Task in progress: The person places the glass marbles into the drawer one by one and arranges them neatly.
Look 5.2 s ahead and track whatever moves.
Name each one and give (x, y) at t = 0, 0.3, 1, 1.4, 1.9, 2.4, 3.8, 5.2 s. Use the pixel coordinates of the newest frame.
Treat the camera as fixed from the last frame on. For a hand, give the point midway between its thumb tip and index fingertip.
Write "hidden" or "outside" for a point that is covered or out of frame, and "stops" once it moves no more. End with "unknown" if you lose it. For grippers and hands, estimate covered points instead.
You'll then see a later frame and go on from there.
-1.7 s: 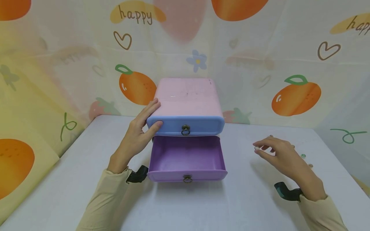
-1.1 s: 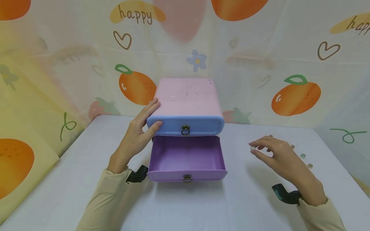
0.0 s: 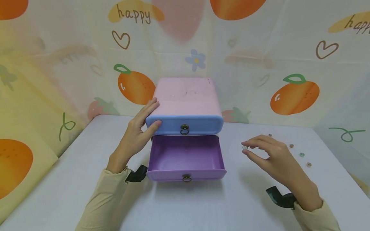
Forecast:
clear pale glass marble: (245, 148) (240, 149) (227, 151) (218, 149) (209, 148) (203, 147) hidden hidden
right hand: (240, 150) (234, 151) (221, 152) (213, 151) (206, 150) (198, 149) (193, 152) (203, 153)

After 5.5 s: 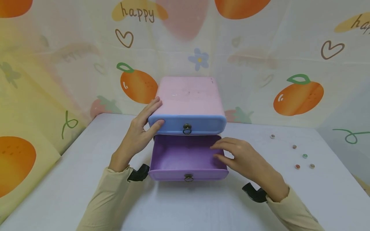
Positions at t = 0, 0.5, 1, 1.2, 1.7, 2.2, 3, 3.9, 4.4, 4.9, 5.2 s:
right hand: (210, 153) (219, 154) (227, 158) (229, 158) (235, 159) (246, 158) (267, 155) (281, 157) (286, 160) (288, 163) (289, 165)

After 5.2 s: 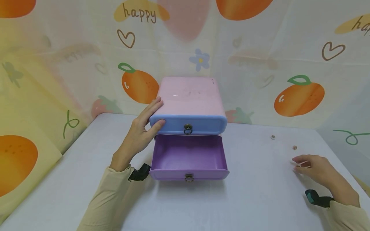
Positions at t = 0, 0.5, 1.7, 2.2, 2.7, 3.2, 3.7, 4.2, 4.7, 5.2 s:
red glass marble: (298, 166) (297, 167) (289, 162) (287, 160) (283, 158) (276, 155) (273, 155) (269, 155) (266, 156) (261, 157)
right hand: (289, 165) (291, 168) (282, 163) (281, 162) (276, 160) (270, 157) (266, 157) (264, 157) (261, 158) (255, 160)

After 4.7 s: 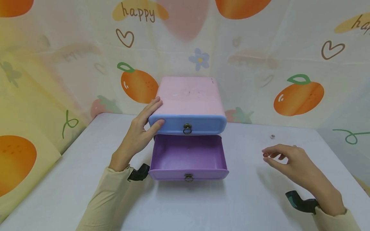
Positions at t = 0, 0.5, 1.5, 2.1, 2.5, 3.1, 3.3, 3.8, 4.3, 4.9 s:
red glass marble: (265, 155) (260, 157) (245, 159) (233, 153) (225, 149) (212, 146) (208, 146) (202, 146) (199, 147) hidden
right hand: (260, 157) (255, 160) (239, 161) (228, 156) (221, 151) (208, 148) (204, 148) (197, 148) (195, 149) (193, 152)

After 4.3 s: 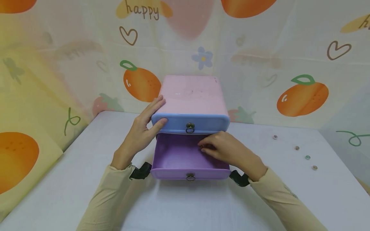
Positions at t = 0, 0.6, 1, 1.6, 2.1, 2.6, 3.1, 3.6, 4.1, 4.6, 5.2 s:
red glass marble: (201, 147) hidden hidden (200, 167) hidden hidden hidden hidden hidden hidden hidden
right hand: (197, 149) (195, 151) (196, 151) (199, 152) (204, 151) (213, 147) (222, 145) (229, 141) (238, 137) (244, 135) (248, 136)

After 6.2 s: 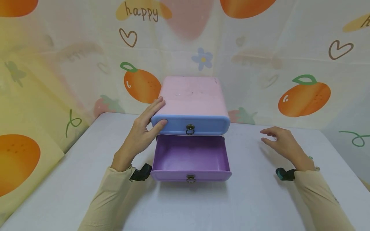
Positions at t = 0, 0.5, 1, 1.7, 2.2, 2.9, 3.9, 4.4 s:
clear glass marble with dark swirl: (277, 138) (277, 138) (277, 138) (277, 138) (275, 141) (273, 143) (270, 143) (268, 142)
right hand: (258, 136) (261, 137) (268, 139) (271, 140) (269, 142) (268, 144) (265, 143) (262, 143)

